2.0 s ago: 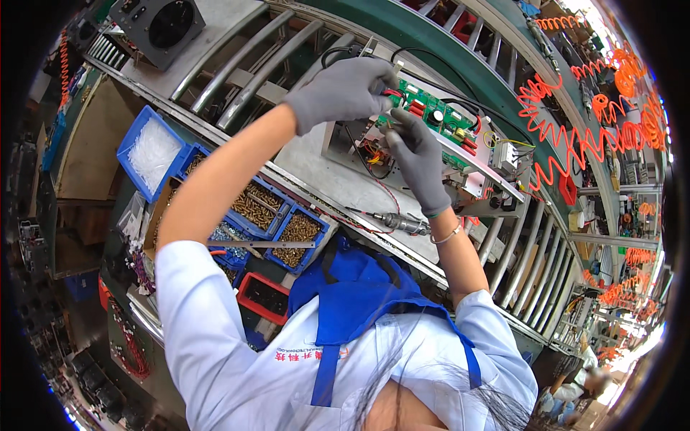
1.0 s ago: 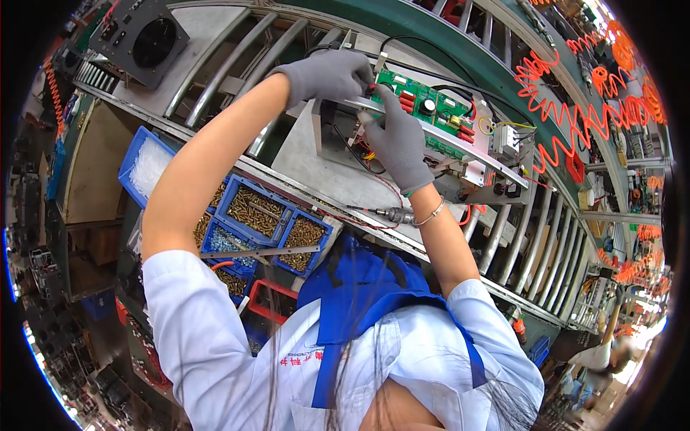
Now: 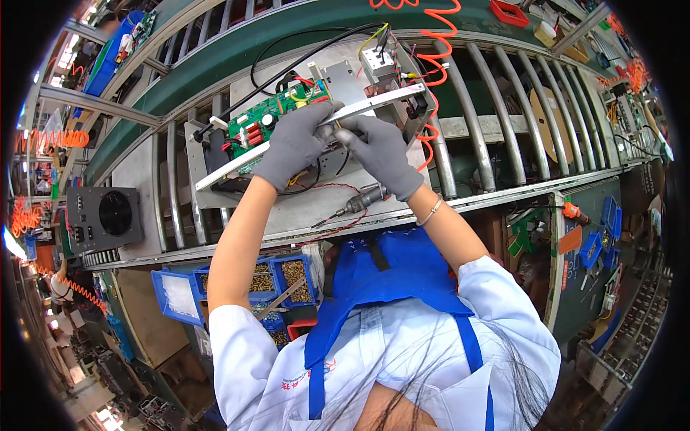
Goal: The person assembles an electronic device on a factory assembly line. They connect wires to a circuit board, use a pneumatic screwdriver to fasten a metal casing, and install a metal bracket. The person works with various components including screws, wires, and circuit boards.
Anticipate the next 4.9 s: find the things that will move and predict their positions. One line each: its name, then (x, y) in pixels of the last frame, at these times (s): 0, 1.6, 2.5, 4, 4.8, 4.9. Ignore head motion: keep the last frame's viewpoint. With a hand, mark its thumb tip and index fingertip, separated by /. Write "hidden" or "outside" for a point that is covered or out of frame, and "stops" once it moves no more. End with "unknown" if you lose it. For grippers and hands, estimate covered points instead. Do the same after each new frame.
long silver metal bracket: (323, 119) (306, 116) stops
pneumatic screwdriver with orange coiled hose: (364, 199) (446, 188) (313, 240) (191, 262) (163, 191) (157, 181)
left hand: (330, 128)/(341, 104) (435, 211)/(432, 185) (324, 327)/(320, 324) (230, 235)/(240, 218) (210, 213)/(228, 197) (213, 201)/(240, 184)
right hand: (338, 135)/(342, 130) (426, 214)/(426, 197) (350, 213)/(302, 148) (228, 266)/(175, 197) (168, 184)/(144, 143) (160, 179)/(137, 144)

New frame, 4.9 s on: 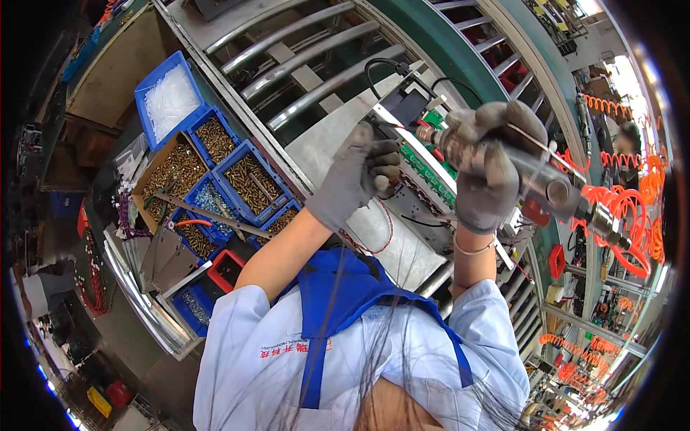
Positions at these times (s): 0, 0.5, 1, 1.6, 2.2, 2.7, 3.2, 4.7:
long silver metal bracket: (430, 159) (440, 168) (435, 162) (430, 164) (437, 166) (460, 160) (446, 155) (426, 154)
pneumatic screwdriver with orange coiled hose: (514, 172) (504, 112) (449, 28) (444, 15) (452, 23) (466, 55) (456, 50) (432, 10)
left hand: (362, 127)/(386, 149) (389, 121)/(398, 146) (389, 121)/(399, 145) (381, 123)/(393, 144) (385, 121)/(393, 145) (409, 126)/(415, 136) (401, 115)/(408, 128) (374, 123)/(386, 122)
right hand: (496, 153)/(516, 101) (464, 91)/(478, 52) (422, 18)/(412, 7) (412, 4)/outside outside (464, 33)/(469, 23) (443, 31)/(473, 20) (396, 5)/(418, 4)

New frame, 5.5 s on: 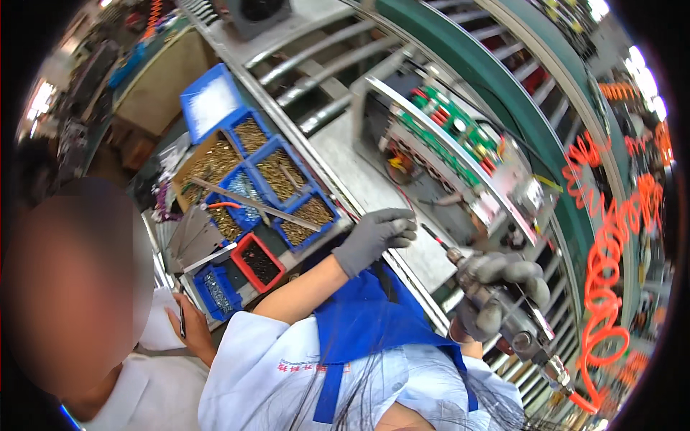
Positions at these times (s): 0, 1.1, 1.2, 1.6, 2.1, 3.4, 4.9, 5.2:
pneumatic screwdriver with orange coiled hose: (505, 312) (513, 303) (510, 302) (489, 284) (448, 269) (258, 304) (283, 296) (283, 291)
left hand: (402, 218)/(411, 216) (436, 246)/(438, 258) (425, 239)/(431, 254) (401, 228)/(412, 242) (373, 214)/(388, 225) (208, 263)/(222, 255) (209, 258)/(224, 249) (221, 251)/(235, 245)
right hand: (487, 328)/(543, 274) (517, 309)/(549, 276) (518, 305)/(563, 265) (502, 285)/(538, 240) (456, 276)/(482, 205) (280, 332)/(248, 279) (301, 325)/(279, 267) (301, 328)/(282, 266)

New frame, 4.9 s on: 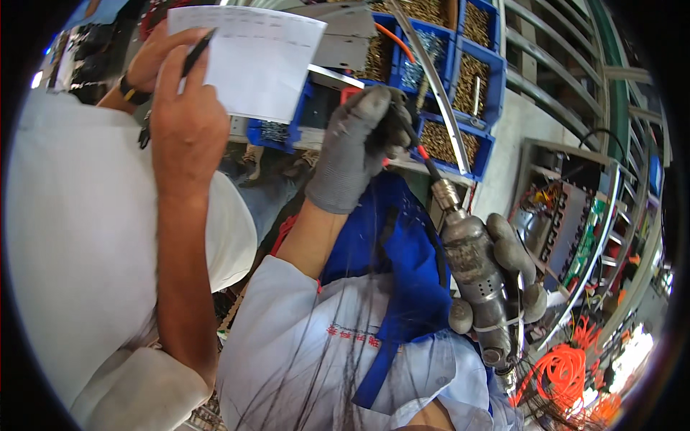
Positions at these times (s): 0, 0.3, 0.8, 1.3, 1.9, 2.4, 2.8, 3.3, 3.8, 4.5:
pneumatic screwdriver with orange coiled hose: (477, 275) (485, 270) (498, 263) (524, 302) (518, 417) (512, 425) (506, 408) (515, 360) (511, 254) (483, 231)
left hand: (363, 88)/(390, 98) (386, 97)/(407, 108) (406, 96)/(425, 104) (453, 102)/(468, 116) (549, 306)/(540, 306) (530, 317)/(518, 319) (519, 305)/(511, 311) (472, 228)/(472, 233) (445, 221)/(455, 216) (482, 225)/(469, 229)
right hand: (449, 307)/(540, 276) (449, 313)/(543, 279) (462, 303)/(555, 272) (483, 336)/(570, 304) (503, 430)/(528, 430) (503, 428)/(521, 430) (503, 417)/(526, 416) (507, 338)/(541, 350) (514, 246)/(530, 253) (481, 248)/(477, 231)

